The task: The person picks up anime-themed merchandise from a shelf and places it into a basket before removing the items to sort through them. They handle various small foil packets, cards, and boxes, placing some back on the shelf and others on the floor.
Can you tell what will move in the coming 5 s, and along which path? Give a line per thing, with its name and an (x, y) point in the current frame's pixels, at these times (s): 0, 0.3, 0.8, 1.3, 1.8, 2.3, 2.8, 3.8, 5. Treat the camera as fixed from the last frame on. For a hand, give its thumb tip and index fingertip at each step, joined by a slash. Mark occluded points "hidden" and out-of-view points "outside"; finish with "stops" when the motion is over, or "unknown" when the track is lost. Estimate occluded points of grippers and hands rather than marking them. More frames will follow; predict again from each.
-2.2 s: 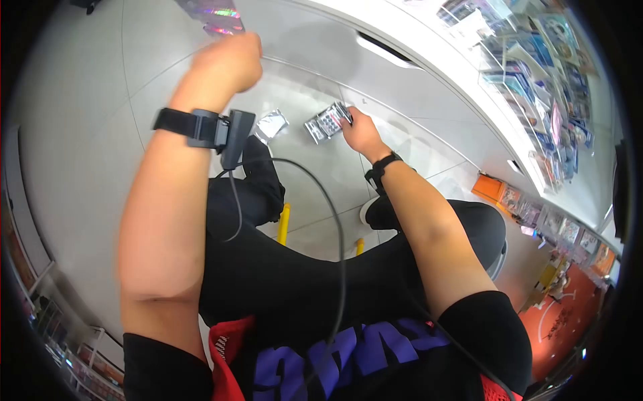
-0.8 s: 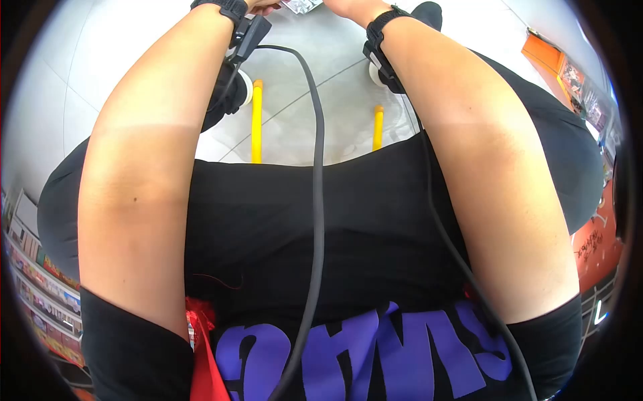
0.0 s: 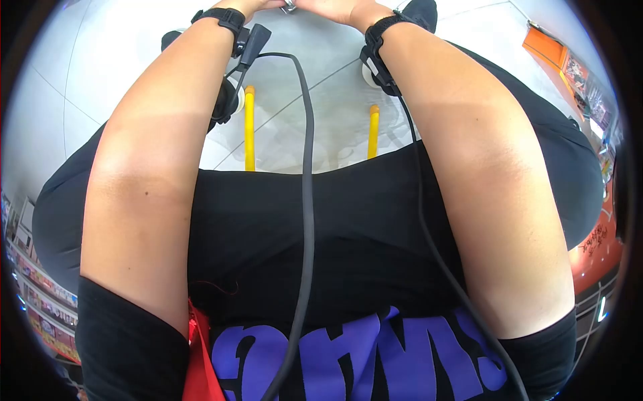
black display box of silver foil packets: (289, 5) (287, 5) (290, 6) (296, 4) outside hidden hidden hidden hidden
foil packet with red stripe and blue badge pictures: hidden hidden hidden (295, 7) outside hidden hidden hidden hidden
right hand: outside outside (303, 3)/outside (304, 2)/outside outside unknown

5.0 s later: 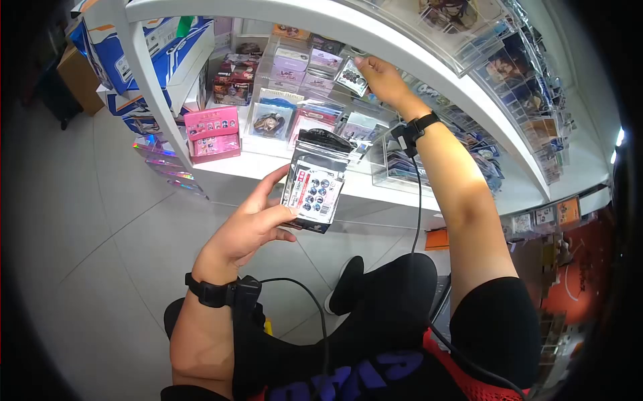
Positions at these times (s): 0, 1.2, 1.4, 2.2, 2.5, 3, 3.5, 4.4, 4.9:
black display box of silver foil packets: (316, 180) (300, 162) (275, 141) (282, 126) (287, 120) (292, 108) (285, 105) (358, 174) (378, 188)
foil packet with red stripe and blue badge pictures: (313, 193) (297, 174) (278, 152) (283, 134) (287, 131) (290, 117) (284, 116) (408, 177) (429, 215)
silver Re:Zero foil packet with white barcode label: hidden hidden hidden hidden hidden hidden hidden (349, 184) (369, 201)
foil packet with dark red and purple badge pictures: (352, 77) (307, 79) (315, 66) (352, 129) (329, 111) (334, 101) (354, 113) (444, 198) (447, 240)
left hand: (295, 208)/(288, 173) (275, 190)/(268, 157) (261, 173)/(249, 144) (267, 155)/(251, 131) (268, 149)/(257, 124) (269, 133)/(258, 113) (262, 136)/(250, 106) (327, 197)/(324, 158) (349, 213)/(343, 173)
right hand: (357, 58)/(362, 69) (294, 60)/(301, 60) (313, 43)/(312, 59) (372, 89)/(335, 122) (293, 130)/(305, 102) (299, 113)/(309, 97) (326, 123)/(334, 80) (417, 181)/(426, 169) (442, 223)/(435, 203)

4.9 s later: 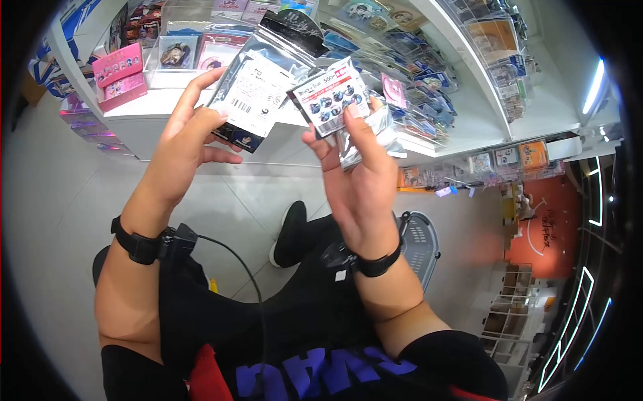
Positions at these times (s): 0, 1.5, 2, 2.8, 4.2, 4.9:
black display box of silver foil packets: (265, 80) (184, 79) (191, 78) (197, 76) (226, 61) (231, 62)
foil packet with red stripe and blue badge pictures: (331, 97) (270, 112) (269, 112) (269, 112) hidden hidden
silver Re:Zero foil packet with white barcode label: (255, 98) (183, 69) (190, 70) (197, 69) (221, 75) (255, 82)
foil packet with dark red and purple badge pictures: (370, 138) (293, 124) (297, 138) (278, 108) hidden hidden
left hand: (222, 109)/(225, 72) (157, 92)/(164, 63) (165, 93)/(170, 65) (169, 94)/(170, 66) (196, 92)/(194, 59) (195, 99)/(194, 64)
right hand: (355, 112)/(345, 90) (284, 112)/(280, 112) (307, 126)/(295, 115) (268, 128)/(277, 99) (228, 79)/(247, 60) (272, 67)/(270, 54)

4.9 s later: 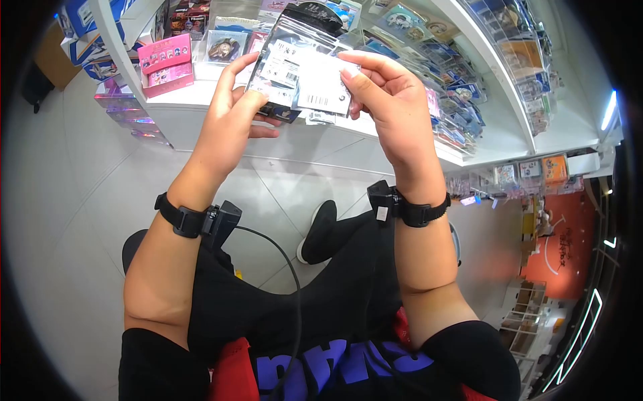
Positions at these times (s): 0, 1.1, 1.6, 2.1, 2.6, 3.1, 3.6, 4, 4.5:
black display box of silver foil packets: (294, 62) (368, 125) (366, 128) (356, 135) (341, 125) (351, 133) (348, 132) (220, 73) (217, 65)
silver Re:Zero foil packet with white barcode label: (323, 84) (353, 168) (350, 172) (393, 197) (422, 201) (395, 185) (375, 148) (301, 105) (284, 98)
left hand: (261, 92)/(255, 59) (330, 168)/(317, 117) (330, 169)/(316, 121) (327, 170)/(314, 122) (316, 163)/(305, 117) (326, 169)/(310, 120) (320, 164)/(303, 118) (204, 103)/(196, 77) (198, 99)/(193, 79)
right hand: (342, 73)/(337, 60) (414, 166)/(394, 147) (417, 170)/(394, 149) (421, 164)/(404, 161) (438, 177)/(427, 185) (415, 159)/(405, 161) (413, 153)/(403, 144) (320, 104)/(314, 97) (275, 107)/(280, 91)

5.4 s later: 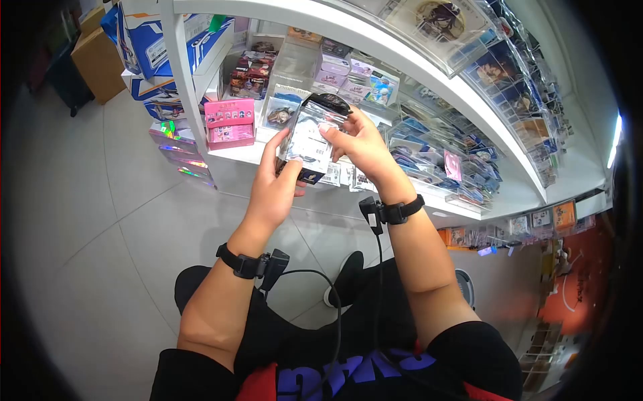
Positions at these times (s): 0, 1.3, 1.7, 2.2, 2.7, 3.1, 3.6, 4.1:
black display box of silver foil packets: (312, 138) (307, 41) (302, 41) (301, 56) (298, 59) (299, 67) stops
left hand: (298, 159)/(286, 131) (296, 148)/(284, 126) (303, 154)/(290, 133) (306, 158)/(293, 136) (314, 163)/(298, 138) (304, 160)/(299, 142) (328, 195)/(339, 177) (337, 173)/(344, 162)
right hand: (323, 128)/(327, 112) (339, 12)/(332, 16) (321, 16)/(319, 19) (302, 36)/(306, 32) (316, 38)/(321, 25) (351, 106)/(358, 96) (359, 194)/(359, 174) (373, 188)/(369, 177)

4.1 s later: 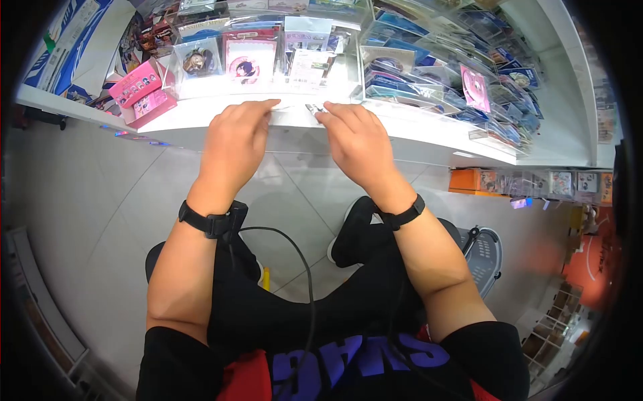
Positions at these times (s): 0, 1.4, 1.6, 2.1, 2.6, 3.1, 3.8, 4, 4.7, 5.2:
foil packet with red stripe and blue badge pictures: hidden (222, 179) (221, 162) (227, 141) (231, 134) (231, 138) (235, 136) (233, 132) (250, 131) (277, 114)
silver Re:Zero foil packet with white barcode label: (284, 111) hidden hidden (238, 114) (236, 104) hidden hidden hidden (227, 128) (251, 145)
foil packet with dark red and purple badge pictures: (320, 111) (262, 184) (288, 133) (322, 93) outside outside (341, 5) (339, 5) (328, 2) (328, 2)
left hand: (265, 118)/(273, 99) (232, 179)/(239, 159) (226, 162)/(232, 145) (214, 128)/(232, 119) (215, 123)/(236, 111) (220, 126)/(236, 115) (225, 123)/(241, 113) (208, 121)/(236, 107) (201, 122)/(242, 115) (238, 130)/(258, 127)
right hand: (336, 129)/(323, 114) (257, 182)/(262, 151) (284, 132)/(301, 106) (332, 76)/(325, 63) outside outside outside outside (255, 146)/(264, 107) (294, 109)/(283, 99)

